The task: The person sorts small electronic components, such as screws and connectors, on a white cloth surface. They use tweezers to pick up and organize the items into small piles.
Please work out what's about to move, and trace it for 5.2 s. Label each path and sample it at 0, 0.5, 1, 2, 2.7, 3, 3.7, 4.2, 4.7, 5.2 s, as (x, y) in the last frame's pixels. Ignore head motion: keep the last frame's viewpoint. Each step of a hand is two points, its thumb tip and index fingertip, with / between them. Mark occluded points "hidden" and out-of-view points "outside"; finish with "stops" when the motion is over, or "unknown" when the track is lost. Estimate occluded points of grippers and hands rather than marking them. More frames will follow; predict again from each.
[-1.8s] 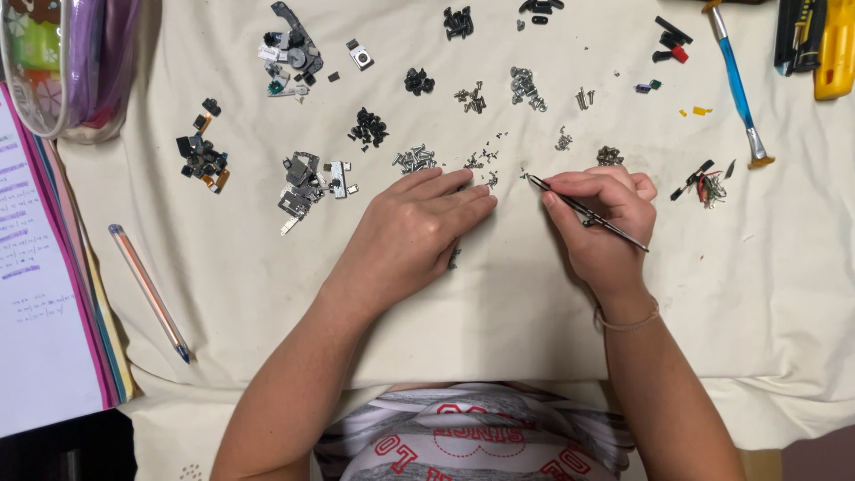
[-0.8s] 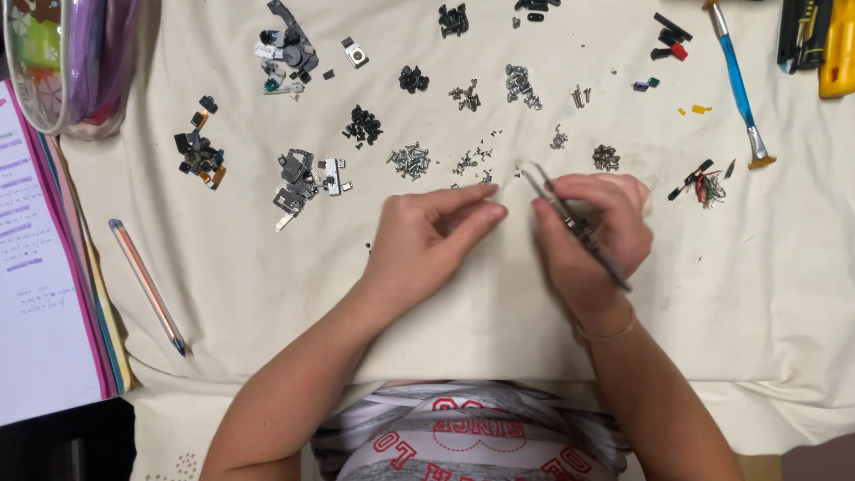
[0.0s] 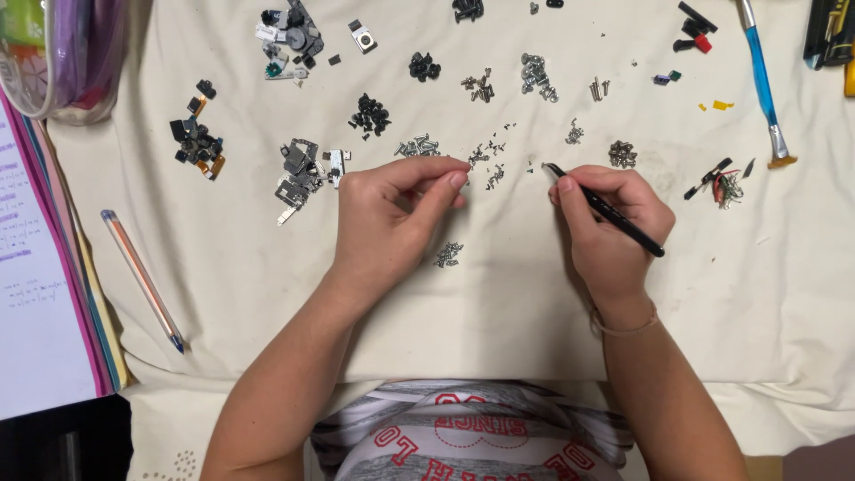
black curved tweezers: (604, 208) (606, 198) (601, 200) (596, 210) (664, 273) (637, 242) (595, 201) (638, 177) (585, 152) (580, 164)
left hand: (458, 179)/(471, 173) (455, 179)/(468, 173) (457, 176)/(467, 170) (452, 176)/(465, 170) (458, 177)/(466, 175) (454, 180)/(467, 172) (441, 175)/(454, 167) (450, 177)/(460, 171) (447, 175)/(457, 167) (377, 137)/(397, 128)
right hand: (564, 176)/(575, 180) (562, 167)/(575, 171) (557, 169)/(570, 174) (556, 180)/(566, 184) (623, 240)/(632, 253) (593, 215)/(611, 216) (555, 174)/(566, 180) (594, 148)/(606, 155) (541, 133)/(555, 128) (527, 149)/(538, 140)

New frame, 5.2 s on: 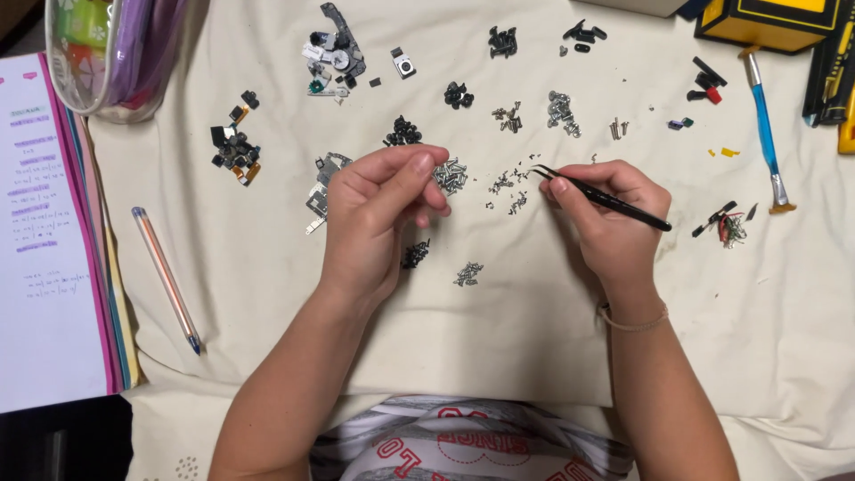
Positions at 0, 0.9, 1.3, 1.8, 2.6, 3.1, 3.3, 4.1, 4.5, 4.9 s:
black curved tweezers: (603, 198) (540, 207) (608, 208) (665, 218) (576, 250) (577, 248) (579, 248) (676, 315) (633, 293) (574, 263)
left hand: (424, 161)/(441, 154) (424, 161)/(440, 152) (424, 162)/(440, 152) (433, 165)/(449, 161) (432, 159)/(448, 157) (431, 161)/(449, 156) (432, 159)/(448, 157) (441, 163)/(453, 163) stops
right hand: (553, 180)/(564, 173) (498, 197)/(504, 189) (559, 191)/(569, 186) (625, 191)/(629, 192) (532, 237)/(541, 226) (532, 233)/(542, 228) (535, 232)/(544, 229) (639, 287)/(645, 285) (587, 270)/(602, 261) (534, 243)/(544, 236)

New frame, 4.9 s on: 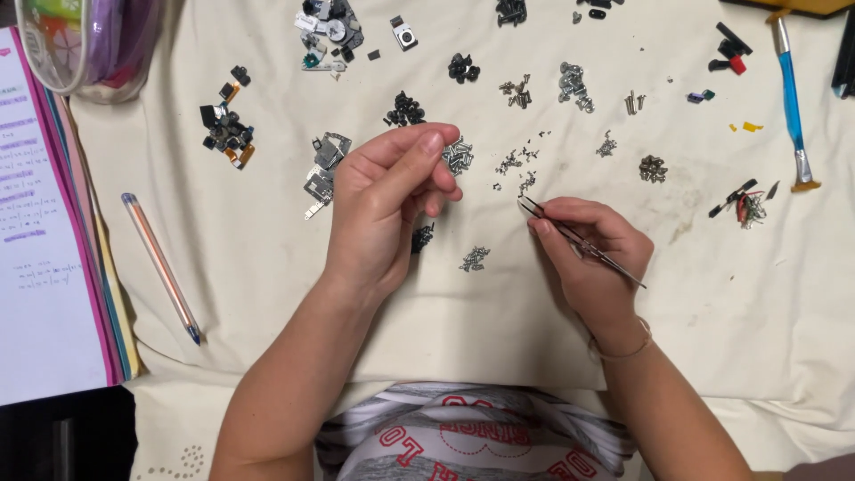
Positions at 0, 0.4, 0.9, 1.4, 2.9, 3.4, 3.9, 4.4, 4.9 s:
black curved tweezers: (581, 243) (580, 238) (585, 234) (611, 252) (616, 238) (605, 236) (599, 237) (608, 231) (606, 230)
left hand: (437, 139)/(456, 136) (438, 137)/(455, 136) (434, 138)/(450, 128) (436, 143)/(452, 134) (447, 156)/(460, 147) stops
right hand: (538, 222)/(550, 215) (538, 221)/(549, 213) (543, 213)/(554, 209) (566, 231)/(576, 226) (575, 211)/(590, 198) (565, 204)/(578, 212) (564, 206)/(576, 216) (571, 199)/(581, 209) (573, 199)/(580, 209)

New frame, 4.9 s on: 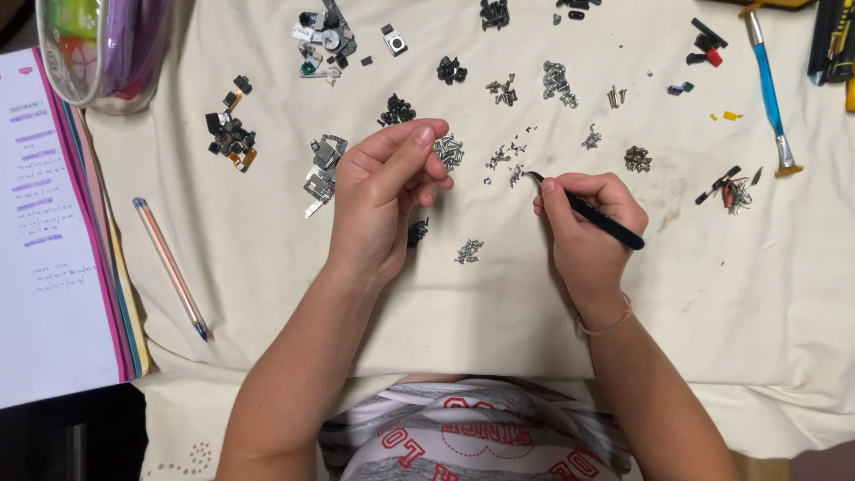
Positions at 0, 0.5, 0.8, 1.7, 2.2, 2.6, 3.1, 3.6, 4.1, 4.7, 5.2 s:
black curved tweezers: (585, 210) (669, 249) (684, 279) (582, 167) (605, 179) (691, 278) (606, 243) (555, 210) (552, 212) (638, 256) (677, 287)
tiny dark screw: (522, 175) (596, 197) (619, 228) hidden hidden hidden hidden hidden hidden hidden hidden
tiny dark screw: hidden hidden hidden (516, 136) (536, 141) (623, 226) hidden hidden hidden hidden hidden
right hand: (552, 181)/(560, 191) (635, 208)/(639, 227) (651, 242)/(655, 257) (543, 140)/(552, 146) (568, 147)/(578, 156) (660, 239)/(662, 256) (565, 214)/(578, 216) (519, 183)/(524, 193) (517, 183)/(522, 193) (602, 217)/(609, 232) (650, 247)/(656, 264)

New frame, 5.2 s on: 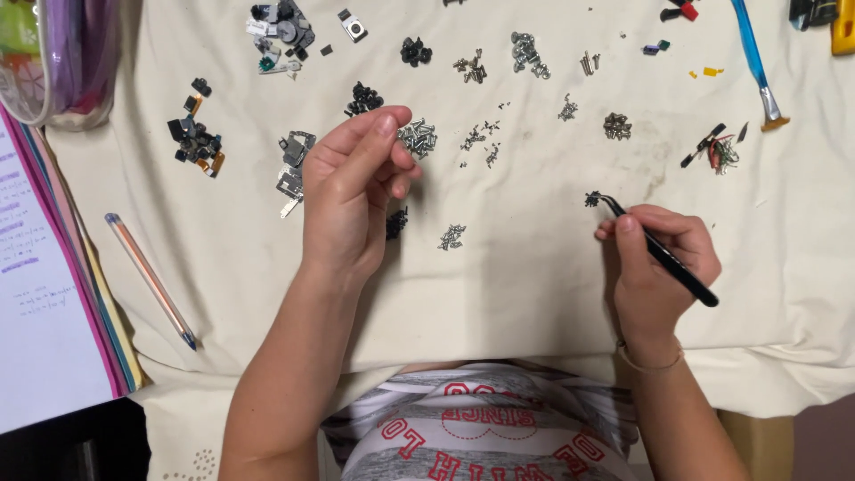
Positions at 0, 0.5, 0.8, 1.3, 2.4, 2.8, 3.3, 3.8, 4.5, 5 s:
black curved tweezers: (660, 251) (519, 202) (520, 201) (526, 187) (663, 254) (675, 248) (600, 194) (625, 177) (760, 145) (742, 143)
left hand: (390, 118)/(406, 118) (387, 121)/(406, 115) (386, 120)/(409, 117) (390, 122)/(411, 116) (388, 125)/(400, 114) (420, 125)/(426, 115) (448, 158)/(448, 152) (457, 166)/(444, 189) (567, 100)/(569, 112) (554, 100)/(570, 111)
right hand: (629, 213)/(637, 229) (482, 187)/(489, 181) (483, 184)/(490, 180) (488, 163)/(501, 169) (633, 217)/(643, 226) (644, 208)/(653, 215) (559, 170)/(570, 171) (587, 138)/(603, 152) (743, 99)/(746, 109) (726, 97)/(727, 110)

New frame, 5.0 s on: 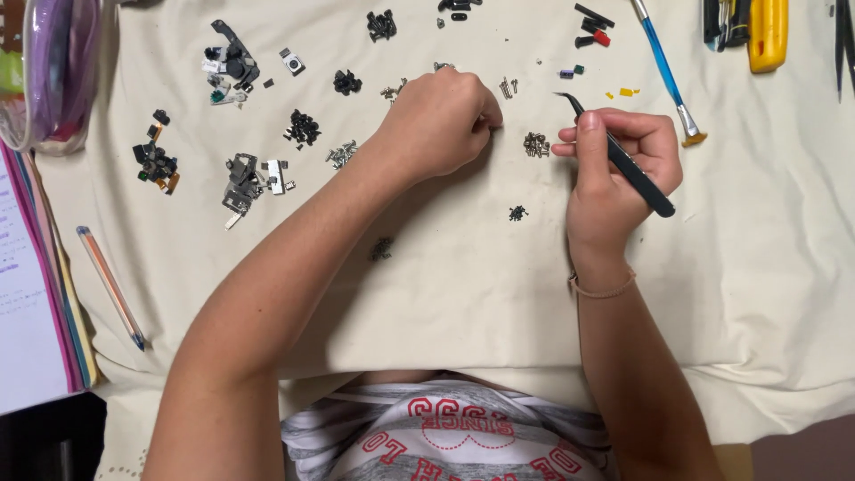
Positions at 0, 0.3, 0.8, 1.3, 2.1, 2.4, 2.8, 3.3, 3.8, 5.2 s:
black curved tweezers: (617, 155) (590, 154) (495, 132) (489, 134) (490, 133) (537, 122) (554, 125) (489, 123) (498, 121) (542, 135)
tiny silver screw: hidden hidden (414, 123) (414, 123) (421, 122) (467, 108) (478, 112) hidden hidden hidden
tiny silver screw: hidden hidden hidden hidden hidden (426, 112) (426, 112) (426, 112) (428, 111) (470, 115)
left hand: (471, 121)/(492, 130) (455, 86)/(407, 118) (305, 121)/(297, 155) (293, 144)/(284, 168) (304, 141)/(293, 165) (308, 137)/(283, 171) (312, 140)/(289, 170) (304, 139)/(292, 166) (308, 141)/(292, 168) (318, 144)/(289, 175)
right hand: (596, 113)/(601, 124) (560, 118)/(573, 125) (453, 122)/(464, 116) (452, 128)/(462, 123) (451, 129)/(460, 124) (493, 118)/(499, 113) (511, 124)/(514, 119) (447, 118)/(459, 111) (455, 106)/(467, 109) (507, 109)/(513, 129)

